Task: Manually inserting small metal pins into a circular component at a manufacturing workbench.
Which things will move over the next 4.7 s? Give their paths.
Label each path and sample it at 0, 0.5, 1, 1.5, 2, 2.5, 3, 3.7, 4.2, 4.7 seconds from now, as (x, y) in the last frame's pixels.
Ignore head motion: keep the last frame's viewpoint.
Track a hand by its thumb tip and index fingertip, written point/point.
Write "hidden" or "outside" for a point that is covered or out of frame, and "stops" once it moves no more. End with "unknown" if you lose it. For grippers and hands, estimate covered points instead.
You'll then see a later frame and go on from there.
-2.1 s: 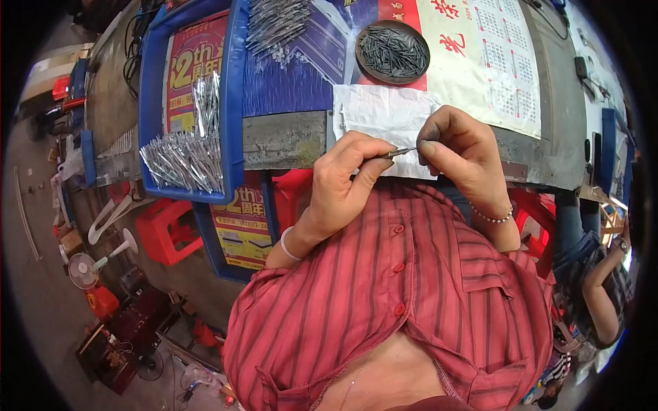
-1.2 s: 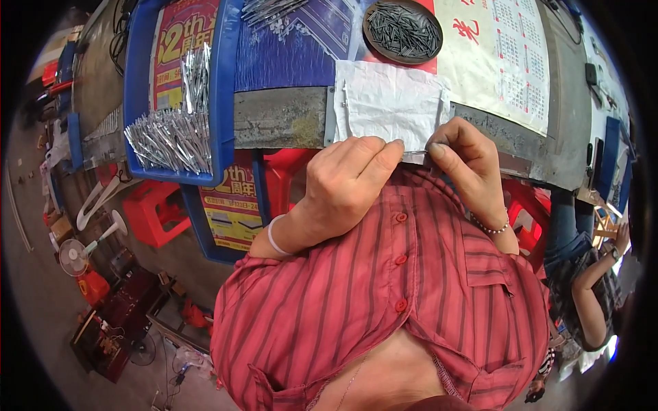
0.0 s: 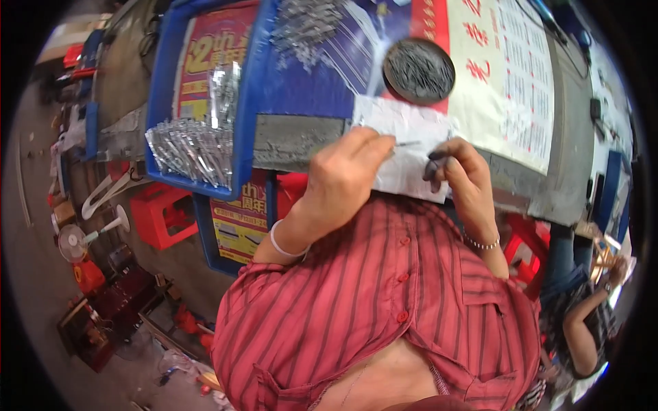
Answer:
slim silver metal handle: hidden hidden hidden hidden (168, 62) (340, 180) (372, 173) (381, 160) (403, 175) (406, 184)
small dark pin: hidden hidden hidden hidden hidden hidden hidden (432, 91) (417, 170) (419, 181)
left hand: (381, 153)/(390, 140) (306, 21)/(313, 17) (190, 124)/(192, 115) (221, 80)/(211, 85) (169, 67)/(163, 62) (334, 176)/(340, 154) (369, 180)/(375, 162) (377, 175)/(384, 158) (398, 185)/(403, 174) (401, 192)/(404, 186)
right hand: (442, 159)/(436, 161) (431, 176)/(430, 176) (407, 171)/(409, 171) (409, 184)/(413, 181) (440, 73)/(443, 61) (432, 61)/(431, 52) (428, 56)/(428, 50) (439, 98)/(431, 83) (432, 158)/(431, 156) (434, 174)/(434, 169)

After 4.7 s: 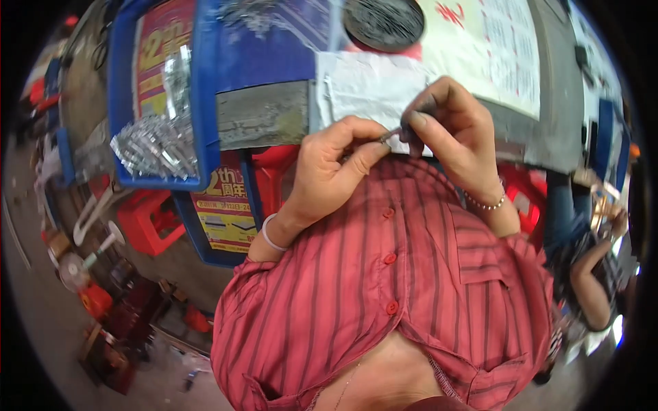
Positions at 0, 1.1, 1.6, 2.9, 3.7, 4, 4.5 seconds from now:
slim silver metal handle: (385, 137) (434, 146) (438, 166) (400, 148) (405, 136) (400, 127) hidden
small dark pin: (398, 129) (444, 133) hidden (414, 141) (414, 131) (409, 122) hidden
left hand: (380, 146)/(382, 139) (432, 153)/(434, 140) (432, 174)/(440, 163) (387, 158)/(390, 146) (387, 150)/(393, 133) (382, 143)/(386, 125) (306, 51)/(306, 39)
right hand: (414, 119)/(414, 114) (470, 219)/(470, 220) (464, 212)/(466, 215) (426, 135)/(424, 136) (421, 126)/(418, 129) (415, 119)/(414, 122) (423, 85)/(415, 88)

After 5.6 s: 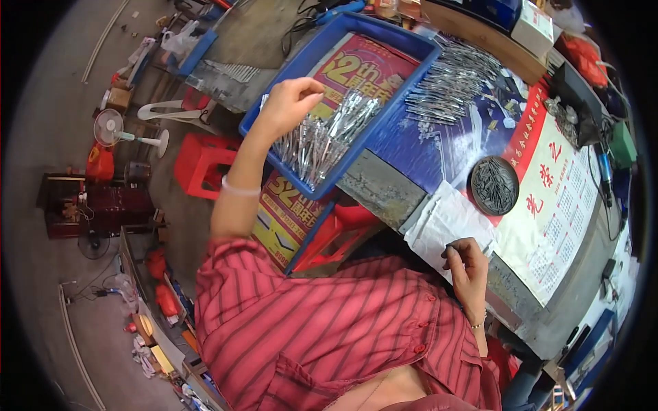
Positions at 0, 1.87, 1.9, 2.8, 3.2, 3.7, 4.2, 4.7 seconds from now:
slim silver metal handle: hidden (323, 66) (325, 77) (441, 236) (453, 243) (451, 247) stops
small dark pin: hidden hidden hidden hidden (467, 242) (463, 247) (454, 252) (459, 251)
left hand: (319, 95)/(320, 91) (325, 63)/(321, 58) (326, 70)/(322, 64) (436, 239)/(449, 229) (447, 243)/(455, 242) (444, 248)/(452, 245) (439, 252)/(449, 245) (436, 255)/(444, 244)
right hand: (450, 251)/(452, 252) (502, 195)/(508, 188) (501, 193)/(507, 186) (494, 206)/(496, 192) (479, 239)/(476, 238) (476, 242)/(474, 242) (462, 252)/(464, 251) (466, 251)/(463, 251)

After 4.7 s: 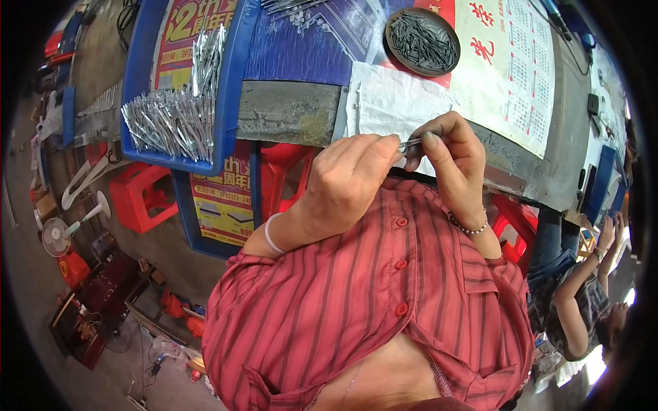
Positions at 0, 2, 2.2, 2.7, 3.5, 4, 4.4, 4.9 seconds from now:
slim silver metal handle: (404, 145) (396, 126) (394, 126) (370, 95) hidden hidden hidden hidden
slim silver metal handle: hidden hidden hidden hidden hidden hidden (153, 4) (342, 116)
small dark pin: (417, 141) (407, 124) (405, 124) (387, 91) hidden hidden hidden hidden
left hand: (389, 158)/(393, 140) (381, 136)/(386, 120) (378, 137)/(383, 120) (360, 105)/(365, 92) (281, 14)/(281, 7) (207, 33)/(201, 32) outside/(148, 1) (336, 128)/(333, 119)
right hand: (428, 137)/(424, 138) (415, 121)/(410, 123) (412, 121)/(407, 123) (438, 111)/(426, 117) (430, 123)/(427, 126) (423, 138)/(423, 138) (440, 48)/(443, 35) (438, 35)/(445, 30)

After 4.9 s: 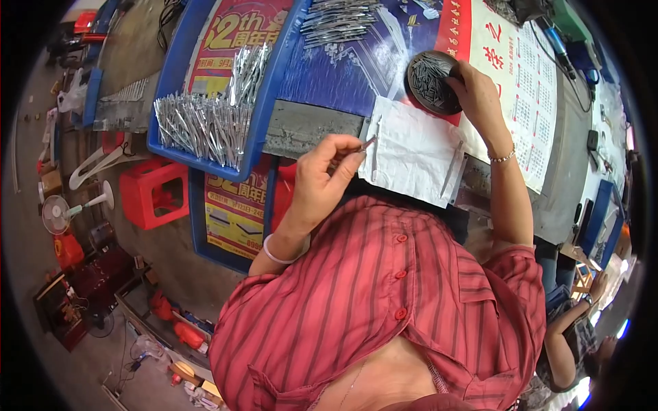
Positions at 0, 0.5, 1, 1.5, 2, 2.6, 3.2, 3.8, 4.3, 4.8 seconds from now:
slim silver metal handle: (365, 145) (392, 161) (408, 173) (403, 179) (407, 190) (409, 195) (411, 188) (411, 184) (403, 138) hidden
small dark pin: hidden (435, 150) (431, 169) (422, 176) (423, 189) (423, 191) (425, 186) (422, 183) (419, 135) hidden
left hand: (358, 155)/(357, 147) (397, 166)/(393, 156) (404, 180)/(401, 171) (399, 185)/(396, 176) (399, 197)/(395, 189) (404, 205)/(402, 197) (398, 193)/(401, 183) (396, 191)/(402, 181) (392, 146)/(395, 136) (352, 28)/(352, 24)
right hand: (453, 79)/(459, 74) (447, 137)/(446, 141) (443, 155)/(442, 158) (432, 162)/(436, 166) (433, 178)/(438, 179) (432, 178)/(434, 183) (439, 179)/(435, 179) (430, 178)/(429, 182) (447, 148)/(433, 151) (446, 166)/(445, 167)

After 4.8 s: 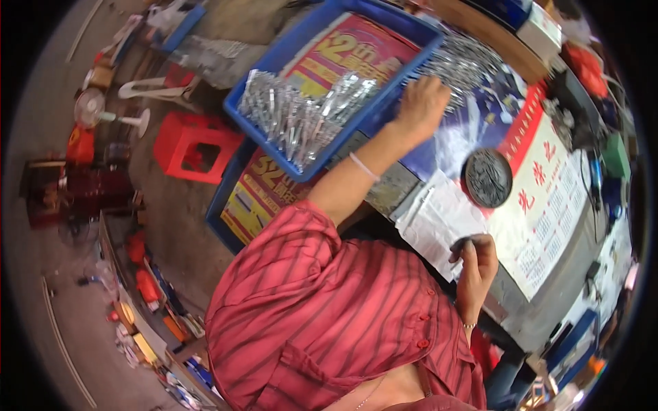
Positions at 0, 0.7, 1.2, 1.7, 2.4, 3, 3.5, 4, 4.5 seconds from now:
slim silver metal handle: hidden hidden hidden (385, 188) (434, 218) (442, 223) (443, 239) (441, 240) (437, 244)
left hand: (442, 100)/(444, 96) (331, 90)/(324, 90) (327, 81)/(321, 84) (379, 191)/(390, 165) (426, 225)/(433, 218) (434, 228)/(438, 223) (438, 242)/(439, 237) (436, 245)/(437, 240) (433, 250)/(435, 242)
right hand: (468, 243)/(467, 244) (444, 252)/(443, 251) (491, 209)/(495, 209) (503, 178)/(507, 173) (498, 175)/(504, 169) (477, 216)/(475, 198) (453, 250)/(456, 223) (474, 242)/(474, 238) (466, 244)/(465, 242)

